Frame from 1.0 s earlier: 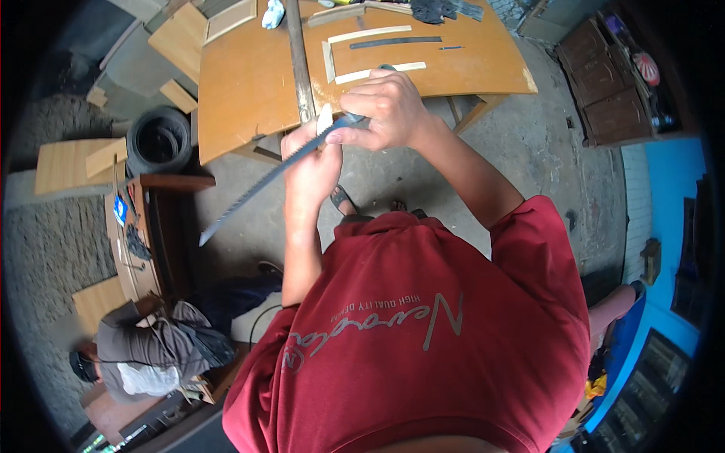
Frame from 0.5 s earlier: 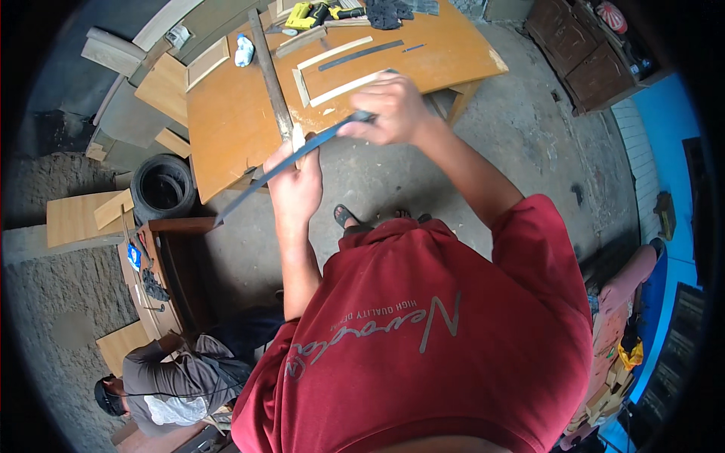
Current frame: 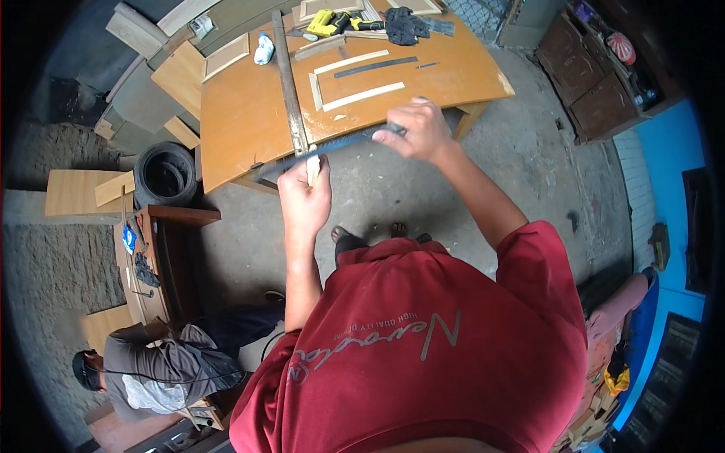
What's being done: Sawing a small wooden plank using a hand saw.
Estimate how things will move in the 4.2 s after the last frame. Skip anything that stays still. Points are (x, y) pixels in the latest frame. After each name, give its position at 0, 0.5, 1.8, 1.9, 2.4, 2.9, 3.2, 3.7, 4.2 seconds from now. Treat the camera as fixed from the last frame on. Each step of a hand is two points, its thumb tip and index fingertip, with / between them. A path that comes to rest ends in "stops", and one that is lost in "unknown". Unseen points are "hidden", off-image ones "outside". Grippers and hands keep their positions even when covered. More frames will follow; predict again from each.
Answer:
hand saw with narrow blade and dark handle: (331, 145) (290, 214) (300, 196) (293, 196) (309, 152) (380, 125) (371, 125) (331, 112) (328, 127)
small pale wooden plank: (313, 171) (311, 210) (295, 290) (298, 291) (296, 260) (274, 230) (282, 210) (289, 153) (299, 151)
left hand: (321, 162)/(319, 176) (320, 202)/(320, 202) (309, 272)/(307, 282) (311, 274)/(309, 282) (281, 220)/(297, 248) (225, 199)/(248, 223) (236, 184)/(250, 199) (245, 146)/(254, 153) (282, 158)/(280, 165)
right hand: (367, 141)/(397, 131) (324, 199)/(353, 179) (299, 243)/(292, 249) (303, 247)/(297, 251) (322, 200)/(319, 208) (379, 161)/(377, 166) (376, 156)/(378, 163) (331, 154)/(346, 149) (320, 139)/(330, 136)

